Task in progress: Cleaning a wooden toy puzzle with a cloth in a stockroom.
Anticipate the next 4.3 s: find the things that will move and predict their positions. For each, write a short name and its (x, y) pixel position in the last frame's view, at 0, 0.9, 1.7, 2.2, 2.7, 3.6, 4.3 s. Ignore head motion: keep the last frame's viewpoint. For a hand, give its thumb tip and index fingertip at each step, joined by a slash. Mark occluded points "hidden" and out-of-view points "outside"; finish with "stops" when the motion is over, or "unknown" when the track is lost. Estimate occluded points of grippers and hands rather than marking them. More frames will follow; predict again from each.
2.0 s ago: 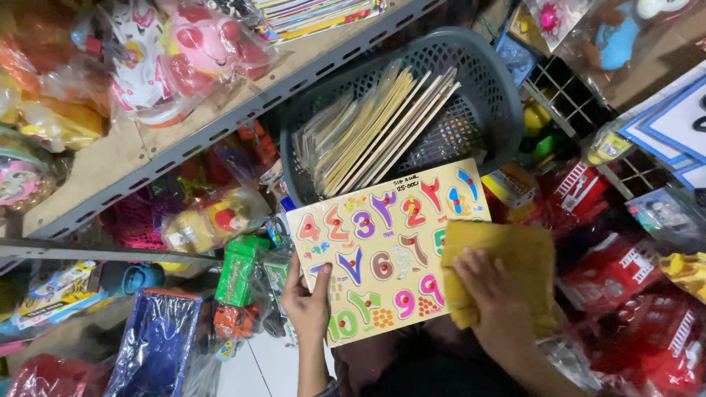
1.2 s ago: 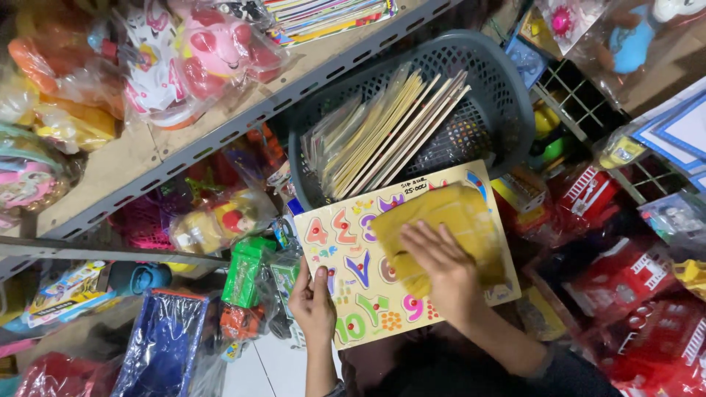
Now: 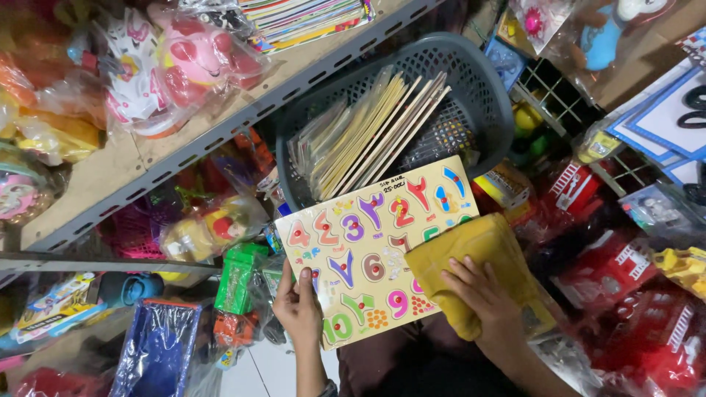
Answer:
wooden number puzzle board: (393, 251) (379, 248) (376, 250) (380, 249) stops
yellow cloth: (474, 276) (481, 276) (485, 301) (492, 292) (479, 256) (482, 257) (502, 273)
left hand: (307, 273)/(289, 259) (381, 290)/(329, 260) (362, 297)/(280, 280) (365, 295)/(286, 276) (364, 296)/(284, 277) (371, 297)/(291, 281) (368, 297)/(292, 279)
right hand: (450, 305)/(446, 272) (463, 295)/(472, 279) (472, 321)/(467, 301) (475, 308)/(479, 283) (473, 276)/(476, 246) (464, 279)/(475, 260) (498, 296)/(505, 285)

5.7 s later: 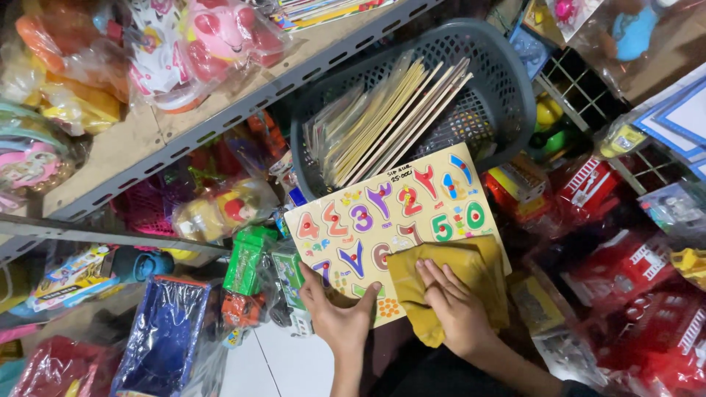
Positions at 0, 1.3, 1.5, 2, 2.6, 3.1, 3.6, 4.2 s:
wooden number puzzle board: (397, 241) (398, 245) (402, 248) (404, 242) (404, 238) (408, 235) (415, 244) (413, 252)
yellow cloth: (448, 285) (435, 309) (461, 298) (420, 295) (391, 309) (408, 302) (394, 327) (411, 314)
left hand: (378, 285)/(299, 265) (357, 285)/(300, 257) (358, 287)/(302, 259) (337, 280)/(318, 257) (326, 276)/(314, 254) (329, 272)/(318, 249) (331, 275)/(323, 250) (326, 279)/(318, 255)
right hand: (430, 309)/(429, 288) (429, 338)/(421, 319) (437, 323)/(435, 285) (413, 316)/(399, 299) (381, 332)/(366, 312) (397, 335)/(387, 322) (387, 358)/(387, 348) (408, 347)/(405, 339)

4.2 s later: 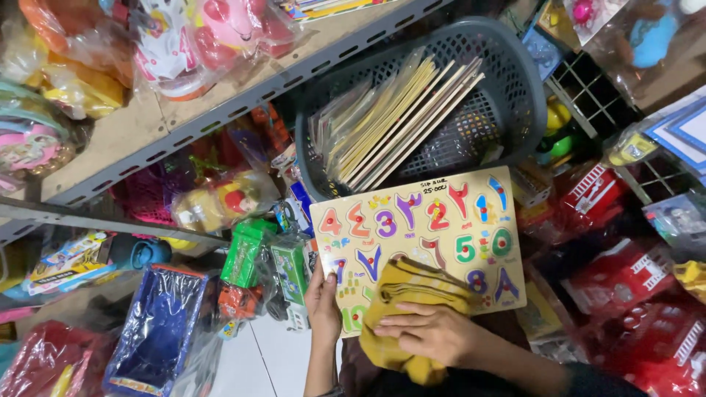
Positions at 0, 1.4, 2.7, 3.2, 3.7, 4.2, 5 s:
yellow cloth: (417, 314) (393, 242) (452, 224) (477, 266) (504, 276) (464, 318) (398, 270)
left hand: (332, 276)/(324, 252) (347, 283)/(323, 256) (342, 283)/(320, 261) (340, 286)/(316, 261) (342, 284)/(319, 261) (344, 282)/(322, 258) (329, 279)/(322, 257)
right hand: (413, 347)/(411, 339) (381, 266)/(364, 250) (447, 241)/(429, 222) (457, 300)/(466, 281) (478, 298)/(495, 292) (463, 346)/(461, 341) (387, 293)/(386, 285)

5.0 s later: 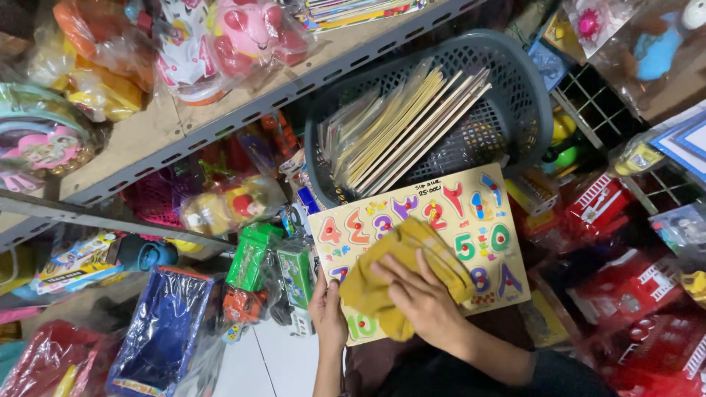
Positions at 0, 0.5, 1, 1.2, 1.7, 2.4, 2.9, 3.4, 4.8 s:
wooden number puzzle board: (419, 254) (425, 256) (422, 258) (423, 258) (423, 261) (421, 261) (419, 259) (420, 259) (410, 192)
yellow cloth: (405, 276) (387, 259) (425, 234) (461, 208) (485, 224) (490, 243) (452, 260) (477, 270) (497, 243)
left hand: (334, 282)/(327, 260) (336, 286)/(336, 270) (335, 284)/(327, 265) (336, 281)/(328, 262) (357, 288)/(330, 261) (354, 289)/(326, 263) (354, 288)/(326, 263) (353, 287)/(326, 262) (386, 274)/(376, 254)
right hand: (393, 298)/(392, 290) (376, 284)/(363, 268) (428, 253)/(408, 243) (440, 237)/(451, 223) (463, 248)/(471, 234) (475, 273)/(476, 230) (431, 280)/(426, 264) (466, 295)/(463, 283) (501, 236)/(502, 212)

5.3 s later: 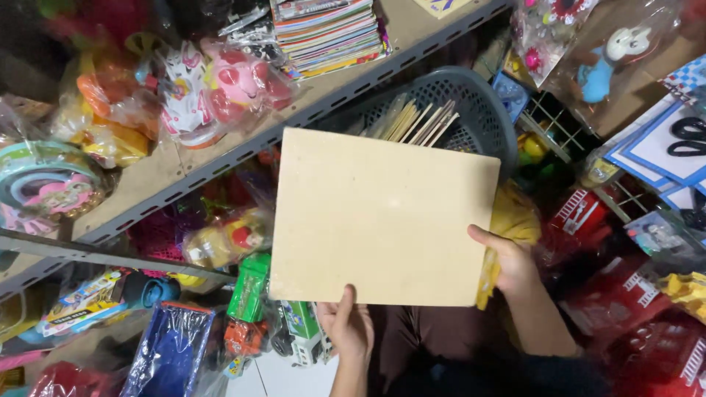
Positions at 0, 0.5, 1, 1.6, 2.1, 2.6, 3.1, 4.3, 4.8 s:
wooden number puzzle board: (384, 218) (412, 266) (407, 275) stops
yellow cloth: (510, 234) (528, 243) (433, 259) (424, 248) (390, 243) (352, 273) (456, 230) (417, 326) (400, 298)
left hand: (348, 292)/(330, 274) (350, 308)/(343, 297) (354, 315)/(340, 298) (340, 312)/(336, 296) (309, 329)/(327, 296) (305, 336)/(326, 297) (309, 325)/(327, 297) (309, 323)/(329, 295) (301, 332)/(326, 293)
right hand: (474, 230)/(465, 216) (512, 230)/(513, 204) (432, 278)/(426, 283) (418, 254)/(415, 267) (366, 292)/(342, 247) (355, 308)/(307, 303) (417, 267)/(400, 244) (408, 358)/(379, 344) (378, 355)/(351, 319)

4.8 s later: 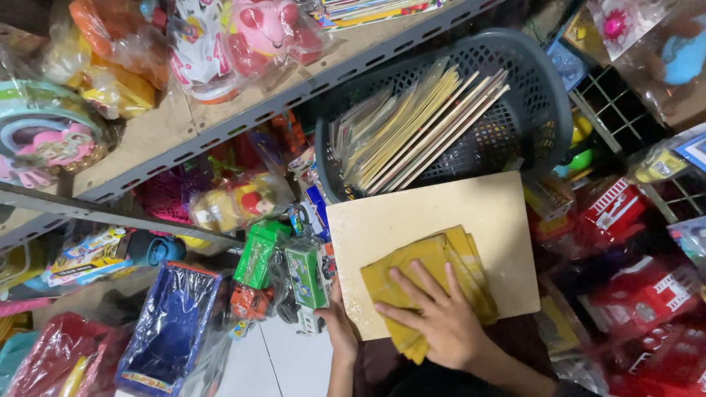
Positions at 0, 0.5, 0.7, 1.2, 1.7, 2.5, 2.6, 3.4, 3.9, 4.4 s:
yellow cloth: (428, 287) (413, 271) (471, 241) (496, 227) (464, 224) (389, 258) (438, 208) (477, 297) (526, 286) (464, 311)
left hand: (314, 311)/(340, 270) (312, 311)/(338, 277) (317, 311)/(341, 273) (321, 307)/(341, 275) (325, 302)/(345, 272) (313, 311)/(331, 275) (317, 312)/(344, 276) (347, 297)/(343, 276) stops
right hand: (399, 344)/(373, 306) (394, 337)/(361, 309) (446, 262)/(427, 222) (450, 279)/(432, 227) (430, 258)/(404, 213) (395, 298)/(342, 283) (401, 254)/(383, 209) (446, 343)/(426, 311) (474, 307)/(478, 263) (440, 352)/(417, 326)

